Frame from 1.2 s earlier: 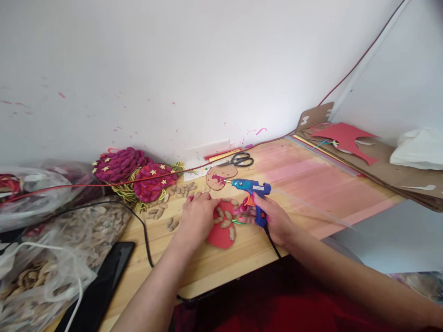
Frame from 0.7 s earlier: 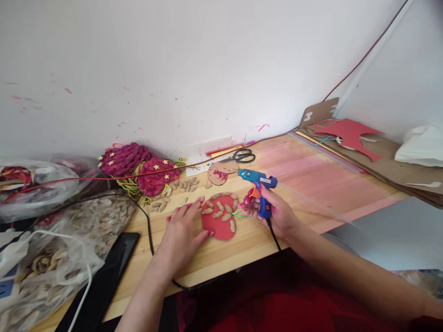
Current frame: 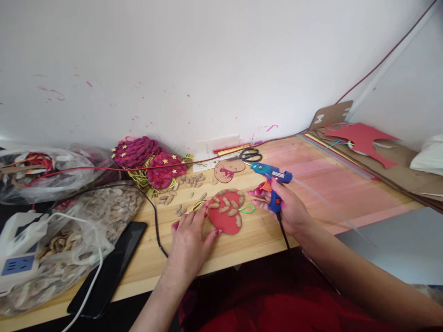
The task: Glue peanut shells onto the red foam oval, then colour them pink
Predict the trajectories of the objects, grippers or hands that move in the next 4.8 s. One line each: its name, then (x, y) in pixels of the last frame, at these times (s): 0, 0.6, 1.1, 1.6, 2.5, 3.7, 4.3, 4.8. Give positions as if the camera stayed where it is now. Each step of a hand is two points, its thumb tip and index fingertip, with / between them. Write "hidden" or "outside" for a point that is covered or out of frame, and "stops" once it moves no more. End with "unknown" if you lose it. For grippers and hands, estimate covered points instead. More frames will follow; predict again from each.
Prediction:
blue hot glue gun: (273, 175) (275, 187) (279, 190) (279, 192) (268, 180) stops
red foam oval with peanut shells and tassel: (226, 212) (234, 208) (234, 208) (237, 209) (233, 216) (230, 214) stops
left hand: (212, 227)/(207, 205) (227, 238)/(230, 219) (206, 219)/(214, 205) (212, 226)/(222, 214) (224, 236)/(217, 200) (161, 184)/(170, 183) (165, 190)/(175, 184) (166, 185)/(177, 180)
right hand: (267, 178)/(264, 185) (269, 193)/(264, 192) (272, 197)/(268, 197) (274, 199)/(271, 202) (262, 186)/(259, 188) (262, 189)/(263, 194) (258, 191)/(262, 193) (259, 193)/(264, 194)

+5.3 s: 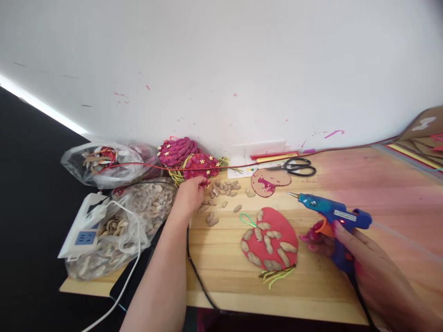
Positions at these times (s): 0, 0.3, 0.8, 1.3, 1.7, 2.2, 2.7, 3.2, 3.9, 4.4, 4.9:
pink peanut ornament with yellow stars: (201, 166) (201, 166) (202, 166) (188, 132) (169, 147) (172, 148) stops
left hand: (201, 186)/(209, 184) (203, 186)/(210, 184) (193, 164)/(192, 153) (177, 139)/(172, 133) (162, 150)/(149, 142) (182, 161)/(182, 159) (215, 193)/(217, 194) (222, 196)/(224, 196) (210, 188)/(218, 186) (215, 187)/(224, 184) (218, 185)/(219, 188)

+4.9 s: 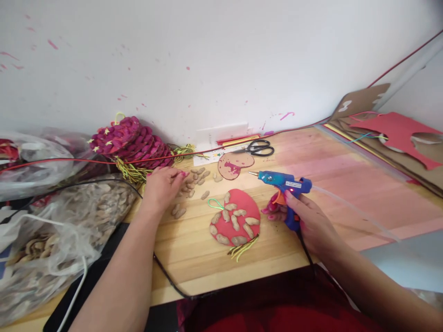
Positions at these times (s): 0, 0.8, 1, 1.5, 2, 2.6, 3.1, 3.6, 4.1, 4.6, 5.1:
blue hot glue gun: (288, 184) (282, 163) (271, 169) (269, 173) (268, 173) (268, 173) (267, 173) (267, 173) (267, 173) (276, 170) (276, 184)
peanut shell half: hidden hidden hidden hidden hidden hidden hidden hidden hidden (230, 180) (223, 170)
left hand: (182, 174)/(185, 177) (184, 180)/(188, 180) (184, 180)/(186, 180) (231, 192)/(231, 191) (231, 193)/(231, 193) (228, 194)/(231, 189) (229, 194)/(232, 190) (225, 188)/(230, 189) (231, 191)/(232, 194) (233, 183)/(230, 181) (221, 172)/(220, 177)
right hand: (283, 192)/(276, 198) (277, 173)/(267, 181) (267, 174)/(259, 183) (265, 177)/(259, 186) (264, 177)/(260, 188) (263, 178)/(260, 189) (263, 177)/(260, 189) (263, 177)/(259, 190) (263, 178)/(258, 188) (271, 179)/(263, 190) (268, 194)/(261, 205)

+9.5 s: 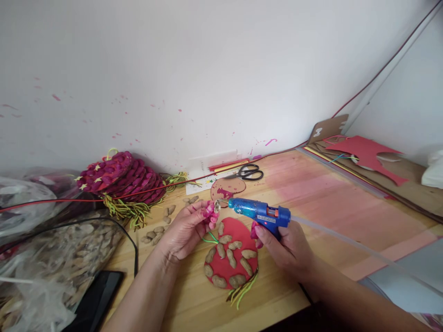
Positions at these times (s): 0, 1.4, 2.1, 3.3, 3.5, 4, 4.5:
blue hot glue gun: (262, 214) (260, 223) (260, 223) (261, 221) (261, 221) (260, 219) (273, 204)
peanut shell half: (217, 207) (214, 204) (214, 204) (213, 203) (213, 203) (213, 202) (226, 218)
left hand: (215, 209)/(216, 208) (212, 206)/(209, 206) (212, 206)/(209, 208) (211, 206)/(210, 207) (210, 206)/(209, 207) (211, 206)/(210, 208) (226, 220)/(225, 217)
right hand: (257, 227)/(256, 236) (255, 237)/(259, 246) (255, 235)/(262, 246) (256, 233)/(260, 243) (257, 233)/(261, 244) (256, 231)/(262, 243) (267, 211)/(264, 220)

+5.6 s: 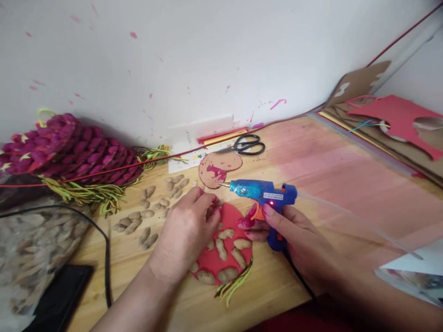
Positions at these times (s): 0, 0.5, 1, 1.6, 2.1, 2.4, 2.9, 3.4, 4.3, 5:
blue hot glue gun: (267, 195) (267, 194) (267, 194) (267, 194) (267, 195) (266, 194) (260, 194) (254, 198) (275, 207) (259, 199)
left hand: (215, 208)/(218, 206) (214, 209)/(217, 207) (213, 208)/(216, 205) (211, 206)/(217, 204) (211, 206)/(218, 206) (211, 207)/(218, 211) (210, 207)/(218, 208) (211, 208)/(217, 209) (204, 200)/(209, 196) (212, 205)/(217, 209)
right hand: (260, 206)/(254, 212) (261, 207)/(252, 212) (260, 206)/(251, 210) (260, 204)/(250, 210) (259, 204)/(252, 210) (259, 205)/(252, 212) (257, 207)/(272, 225) (252, 210)/(262, 222) (271, 220)/(271, 236) (254, 211)/(244, 213)

